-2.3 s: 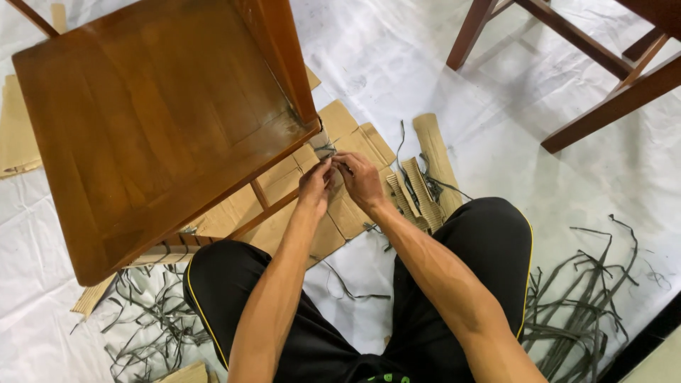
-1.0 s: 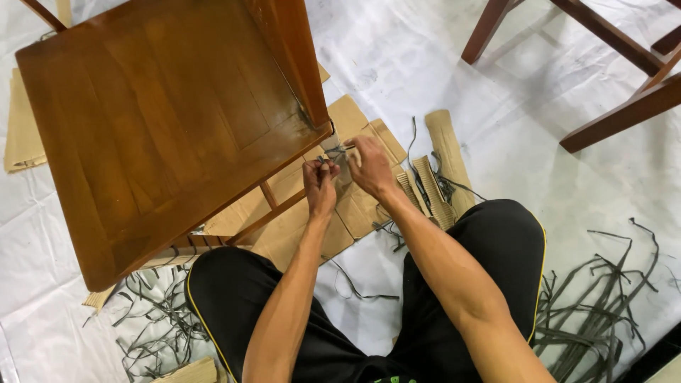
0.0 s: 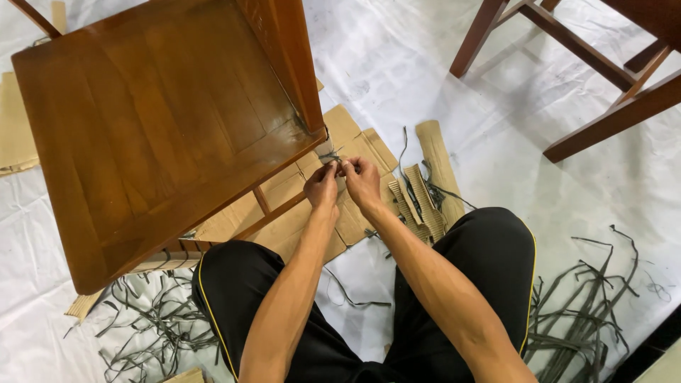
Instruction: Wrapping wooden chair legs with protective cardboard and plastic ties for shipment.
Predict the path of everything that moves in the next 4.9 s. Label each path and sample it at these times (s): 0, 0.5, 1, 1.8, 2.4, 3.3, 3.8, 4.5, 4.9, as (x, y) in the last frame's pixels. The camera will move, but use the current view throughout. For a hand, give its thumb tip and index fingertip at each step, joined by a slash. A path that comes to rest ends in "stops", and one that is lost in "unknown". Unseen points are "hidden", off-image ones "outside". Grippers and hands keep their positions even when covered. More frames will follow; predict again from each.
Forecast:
left hand: (336, 163)/(336, 165) (336, 165)/(334, 167) (337, 163)/(334, 166) (338, 167)/(331, 169) (340, 168)/(336, 164) (331, 164)/(329, 164) (328, 207)/(321, 203) outside (256, 371)/(210, 359)
right hand: (344, 164)/(342, 167) (342, 170)/(342, 173) (339, 171)/(341, 175) (341, 161)/(340, 167) (339, 161)/(341, 164) (346, 151)/(347, 154) (363, 218)/(360, 221) (360, 259)/(358, 260) (363, 262)/(362, 263)

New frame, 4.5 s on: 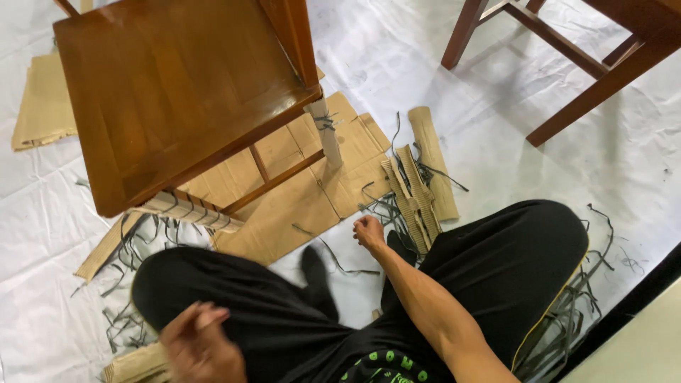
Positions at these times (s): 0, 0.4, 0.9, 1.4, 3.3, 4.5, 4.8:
dark plastic tie: (340, 269) (340, 269) (340, 269) (336, 265) (336, 134) (346, 147) (346, 145)
left hand: (203, 315)/(194, 310) (262, 268)/(226, 248) (228, 258)/(195, 241) (176, 324)/(139, 321) (314, 144)/(313, 155) (338, 155)/(333, 158) (338, 157)/(335, 159)
right hand: (357, 224)/(355, 226) (360, 227)/(359, 229) (360, 272)/(357, 273) (348, 281)/(353, 277) (344, 142)/(343, 145) (339, 165)/(338, 168) (344, 153)/(342, 154)

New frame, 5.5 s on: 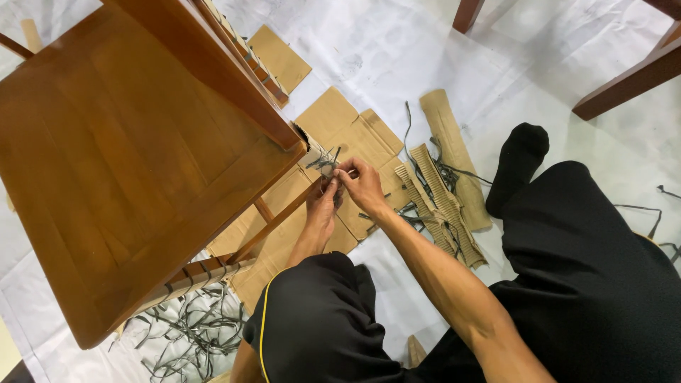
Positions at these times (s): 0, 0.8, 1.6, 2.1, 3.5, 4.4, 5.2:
left hand: (338, 177)/(336, 181) (336, 182)/(334, 177) (335, 186)/(336, 183) (336, 185)/(335, 184) (330, 191)/(327, 193) (332, 194)/(330, 197) (331, 169)/(329, 177)
right hand: (335, 174)/(338, 170) (337, 178)/(340, 180) (333, 179)/(334, 176) (334, 178)/(337, 172) (339, 138)/(339, 140) (336, 166)/(329, 154) (336, 162)/(337, 162)

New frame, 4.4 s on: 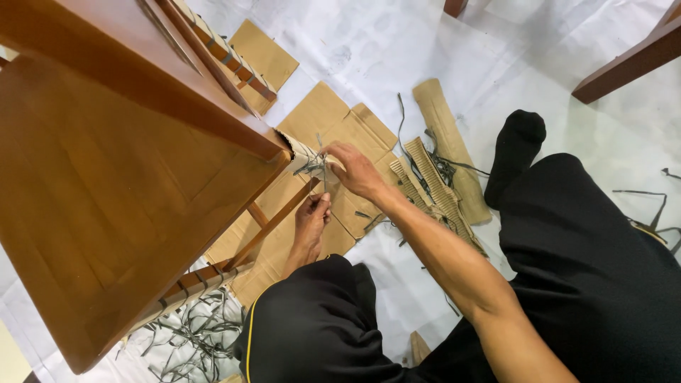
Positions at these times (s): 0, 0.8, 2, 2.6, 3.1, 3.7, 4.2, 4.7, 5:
left hand: (328, 195)/(327, 197) (326, 169)/(325, 177) (328, 171)/(328, 174) (331, 172)/(327, 176) (330, 173)/(324, 178) (332, 175)/(328, 175) (330, 177)/(327, 177) (327, 178)/(323, 179) (325, 175)/(321, 175)
right hand: (331, 166)/(323, 154) (330, 162)/(332, 162) (334, 181)/(334, 182) (338, 173)/(341, 175) (341, 169)/(340, 170) (334, 164)/(331, 154) (334, 171)/(333, 172) (334, 162)/(336, 164) (332, 157)/(336, 162)

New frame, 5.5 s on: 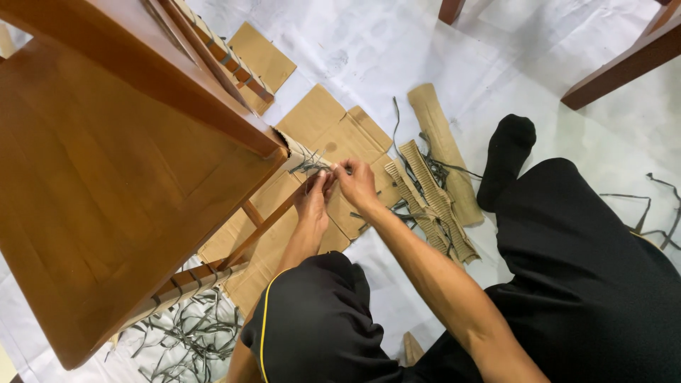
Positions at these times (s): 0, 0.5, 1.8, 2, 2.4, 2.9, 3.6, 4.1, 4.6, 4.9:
dark plastic tie: hidden hidden hidden hidden hidden hidden (390, 218) (386, 234) (375, 246) (355, 250)
narrow corrugated cardboard strip: (412, 203) (412, 203) (412, 203) (412, 203) (412, 203) (412, 203) (411, 228) (408, 243) (395, 258) (391, 265)
left hand: (324, 172)/(320, 176) (326, 171)/(320, 176) (329, 177)/(324, 172) (328, 177)/(324, 173) (324, 177)/(321, 176) (307, 195)/(304, 191) outside (310, 364)/(310, 353) outside outside
right hand: (331, 168)/(333, 175) (333, 176)/(332, 180) (328, 168)/(330, 175) (328, 168)/(329, 174) (332, 159)/(331, 161) (381, 165)/(380, 168) (389, 222)/(390, 220) (390, 238)/(392, 231) (377, 241)/(380, 249) (358, 244)/(355, 252)

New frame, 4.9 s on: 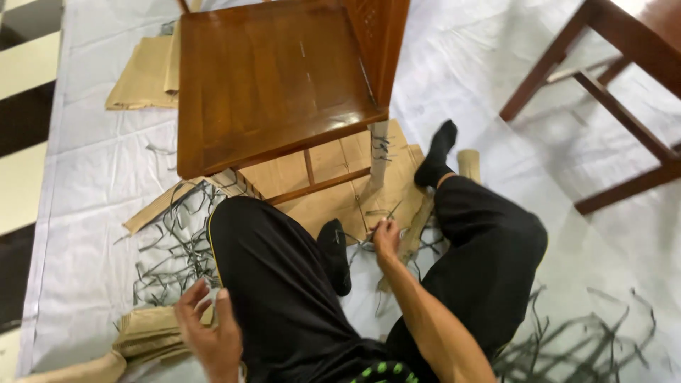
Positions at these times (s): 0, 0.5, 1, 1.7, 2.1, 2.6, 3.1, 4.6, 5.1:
dark plastic tie: (380, 226) (367, 252) (414, 207) (394, 155) (378, 161) (372, 176) (367, 174) (379, 171) (383, 167)
left hand: (226, 295)/(210, 284) (216, 300)/(213, 303) (361, 179)/(360, 177) (381, 159)/(376, 157) (381, 151)/(378, 157) (374, 178)/(369, 161) (372, 164)/(365, 166) (377, 183)/(377, 184) (384, 177)/(384, 178)
right hand: (385, 221)/(379, 228) (369, 236)/(365, 243) (413, 189)/(412, 190) (407, 166)/(411, 160) (477, 178)/(485, 180) (470, 171)/(477, 180) (407, 157)/(400, 143) (386, 170)/(385, 166) (385, 174)/(383, 167)

